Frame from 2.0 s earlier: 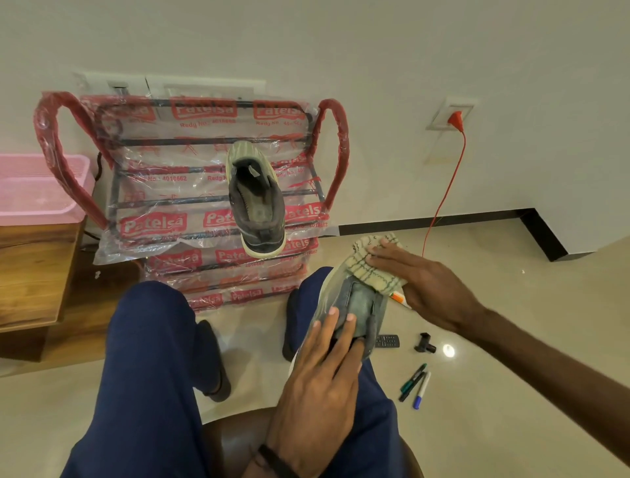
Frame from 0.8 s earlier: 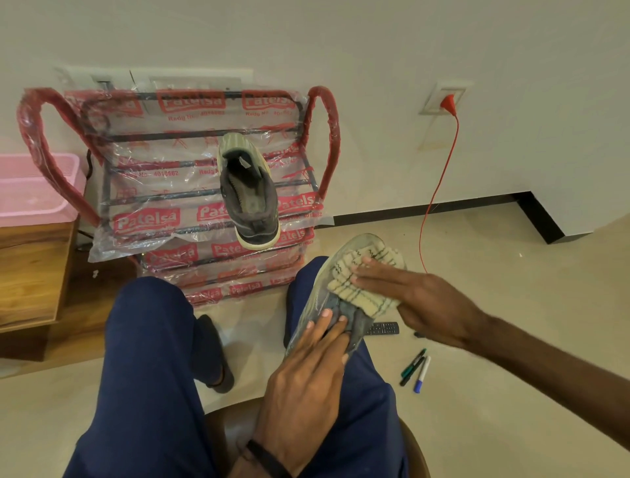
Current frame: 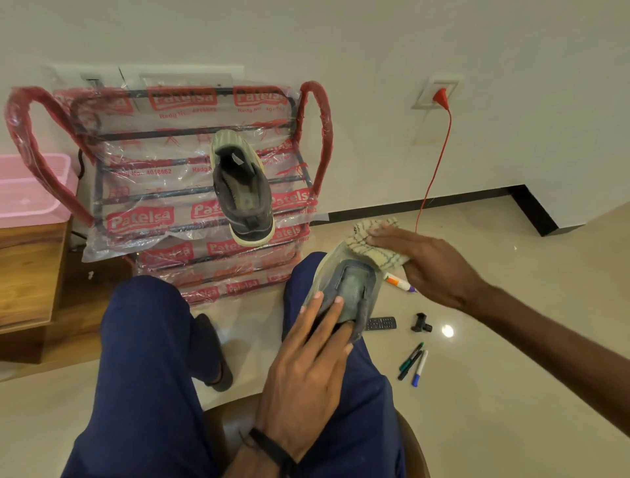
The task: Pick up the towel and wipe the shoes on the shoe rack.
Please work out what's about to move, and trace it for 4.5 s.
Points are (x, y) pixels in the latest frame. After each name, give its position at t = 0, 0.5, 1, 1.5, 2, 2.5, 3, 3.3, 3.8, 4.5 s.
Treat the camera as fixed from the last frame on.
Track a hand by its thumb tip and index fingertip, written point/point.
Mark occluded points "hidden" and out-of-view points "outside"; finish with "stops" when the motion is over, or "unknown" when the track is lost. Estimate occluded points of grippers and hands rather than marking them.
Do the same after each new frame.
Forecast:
grey sneaker with cream sole: (337, 301) (335, 297) (332, 302) (326, 304) (339, 301) (340, 316) (337, 315) stops
cream checked towel: (377, 243) (365, 270) (350, 329) (361, 249) (378, 233) (358, 292) (361, 294) (351, 305) (358, 263) (354, 272)
left hand: (344, 349)/(346, 323) (342, 350)/(346, 324) (319, 349)/(320, 318) (320, 346)/(317, 322) (345, 354)/(354, 326) (372, 378)/(376, 351) (364, 373)/(373, 348) (350, 368)/(365, 346) (342, 363)/(363, 338) (344, 366)/(361, 341)
right hand: (404, 257)/(372, 239) (405, 288)/(363, 267) (358, 366)/(345, 316) (367, 288)/(363, 243) (392, 255)/(373, 226) (393, 307)/(350, 296) (398, 303)/(353, 300) (390, 304)/(343, 308) (379, 276)/(347, 267) (377, 275)/(345, 264)

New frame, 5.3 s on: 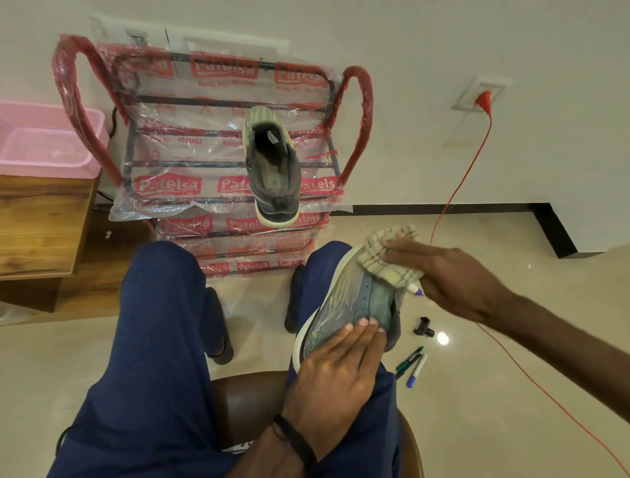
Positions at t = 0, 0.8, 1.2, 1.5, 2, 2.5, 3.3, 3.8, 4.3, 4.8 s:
cream checked towel: (390, 256) (365, 287) (405, 211) (388, 241) (366, 277) (392, 231) (359, 265) (368, 274) (358, 296) (353, 307)
right hand: (420, 281)/(377, 267) (395, 299)/(352, 287) (430, 226)/(409, 192) (390, 261)/(380, 229) (385, 294)/(356, 272) (407, 250)/(395, 220) (371, 277)/(361, 258) (377, 295)/(354, 283) (377, 309)/(350, 301) (380, 314)/(347, 311)

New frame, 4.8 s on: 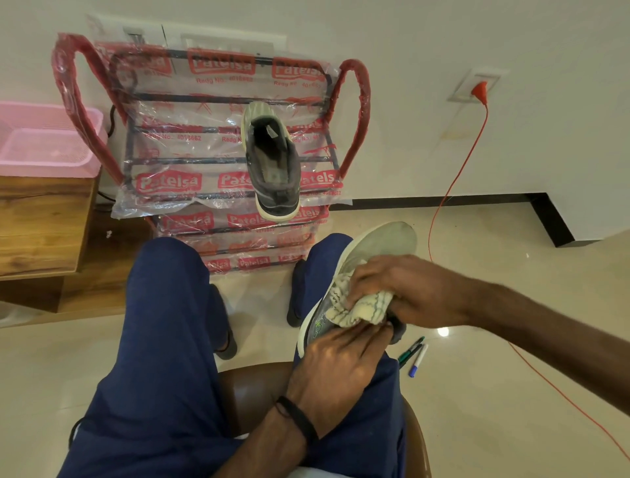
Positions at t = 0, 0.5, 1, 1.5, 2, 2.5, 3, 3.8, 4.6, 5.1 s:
cream checked towel: (356, 297) (364, 277) (376, 256) (368, 274) (353, 297) (354, 296) (371, 272) (381, 254) (381, 264) (365, 287)
left hand: (373, 350)/(389, 330) (368, 346)/(384, 323) (373, 350)/(390, 329) (378, 355)/(395, 334) (372, 355)/(386, 331) (373, 354)/(387, 332) (375, 346)/(392, 327) (368, 344)/(386, 322) (367, 347)/(381, 323) (361, 351)/(369, 342)
right hand: (383, 303)/(351, 301) (378, 290)/(355, 281) (382, 277)/(367, 261) (380, 285)/(358, 277) (378, 301)/(345, 299) (379, 305)/(344, 302) (394, 274)/(368, 266) (400, 268)/(367, 253) (405, 281)/(368, 264) (400, 308)/(353, 280)

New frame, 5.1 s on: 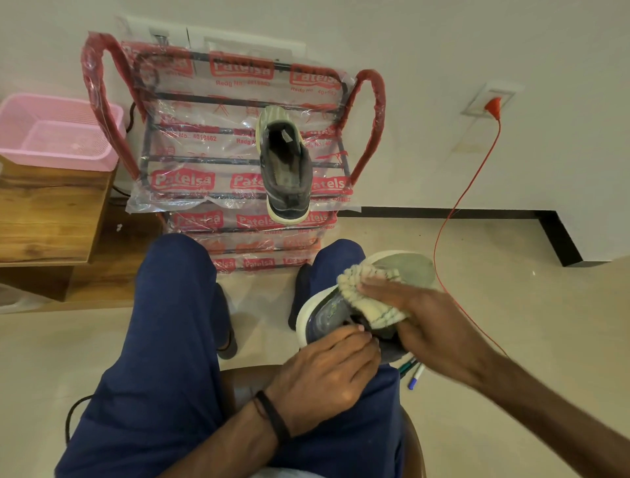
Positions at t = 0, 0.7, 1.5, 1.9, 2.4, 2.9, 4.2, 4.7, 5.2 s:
grey sneaker with cream sole: (364, 304) (371, 313) (373, 314) (375, 318) (375, 322) (380, 331) (378, 336) (412, 297) (388, 305)
cream checked towel: (371, 294) (357, 304) (349, 308) (361, 310) (404, 311) (396, 307) (423, 337) (473, 310) (403, 302)
left hand: (365, 357)/(372, 349) (358, 362)/(370, 359) (351, 359)/(368, 355) (346, 357)/(364, 353) (351, 318)/(342, 292) (329, 345)/(329, 331) (350, 348)/(349, 331) (395, 297)/(407, 287) (351, 304)/(355, 290)
right hand: (405, 317)/(360, 286) (396, 325)/(357, 297) (388, 329)/(348, 298) (396, 331)/(358, 304) (434, 350)/(394, 302) (403, 352)/(382, 297) (423, 376)/(416, 323) (476, 346)/(475, 286) (405, 345)/(402, 286)

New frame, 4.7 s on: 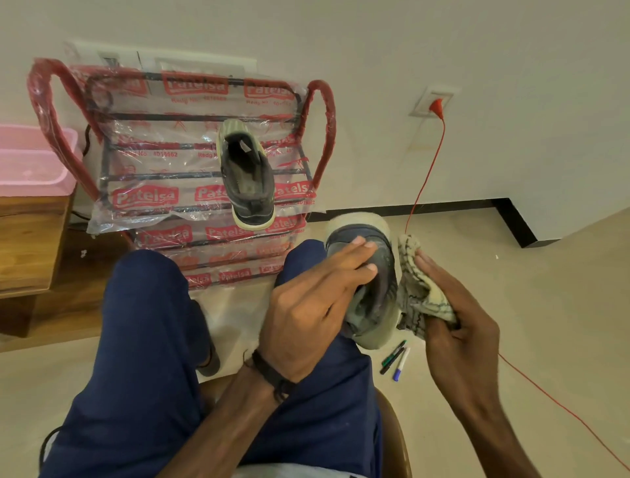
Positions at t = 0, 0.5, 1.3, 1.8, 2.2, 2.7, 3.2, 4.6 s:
grey sneaker with cream sole: (364, 279) (346, 290) (354, 294) (364, 296) (376, 291) (384, 295) (395, 289) (434, 276)
cream checked towel: (421, 286) (359, 286) (379, 304) (409, 299) (407, 306) (423, 287) (437, 295) (501, 298)
left hand: (350, 281)/(358, 270) (313, 293)/(315, 279) (341, 303)/(339, 304) (356, 314)/(358, 304) (372, 307)/(375, 306) (381, 311)/(385, 305) (397, 297)/(400, 291) (387, 279)/(385, 274)
right hand: (428, 318)/(419, 264) (366, 325)/(356, 270) (403, 339)/(382, 294) (421, 328)/(400, 291) (436, 332)/(409, 299) (436, 324)/(417, 286) (414, 321)/(441, 273) (486, 307)/(509, 275)

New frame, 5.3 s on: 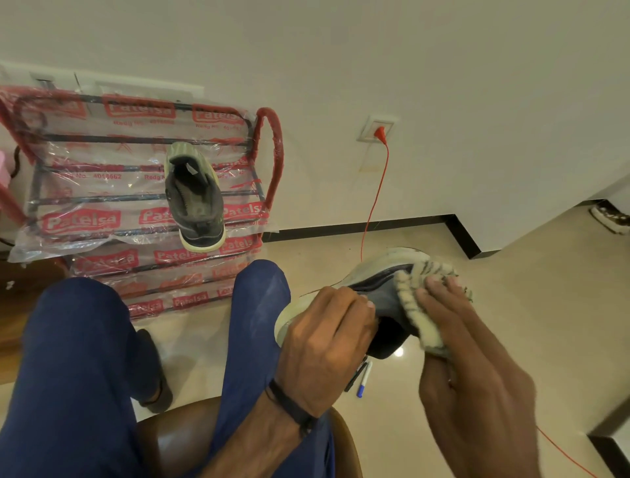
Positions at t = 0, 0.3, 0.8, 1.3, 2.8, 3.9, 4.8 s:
grey sneaker with cream sole: (362, 299) (361, 297) (360, 290) (354, 279) (323, 257) (290, 294) (302, 311)
cream checked towel: (429, 303) (440, 303) (423, 303) (399, 297) (367, 239) (339, 289) (359, 328)
left hand: (366, 307)/(360, 307) (364, 308)/(363, 317) (364, 303)/(359, 318) (347, 293)/(342, 318) (314, 279)/(300, 297) (249, 308)/(243, 308) (266, 326)/(255, 319)
right hand: (441, 342)/(418, 301) (447, 352)/(415, 311) (441, 350)/(410, 306) (422, 341)/(391, 296) (389, 272)/(365, 232) (344, 335)/(335, 282) (359, 349)/(365, 299)

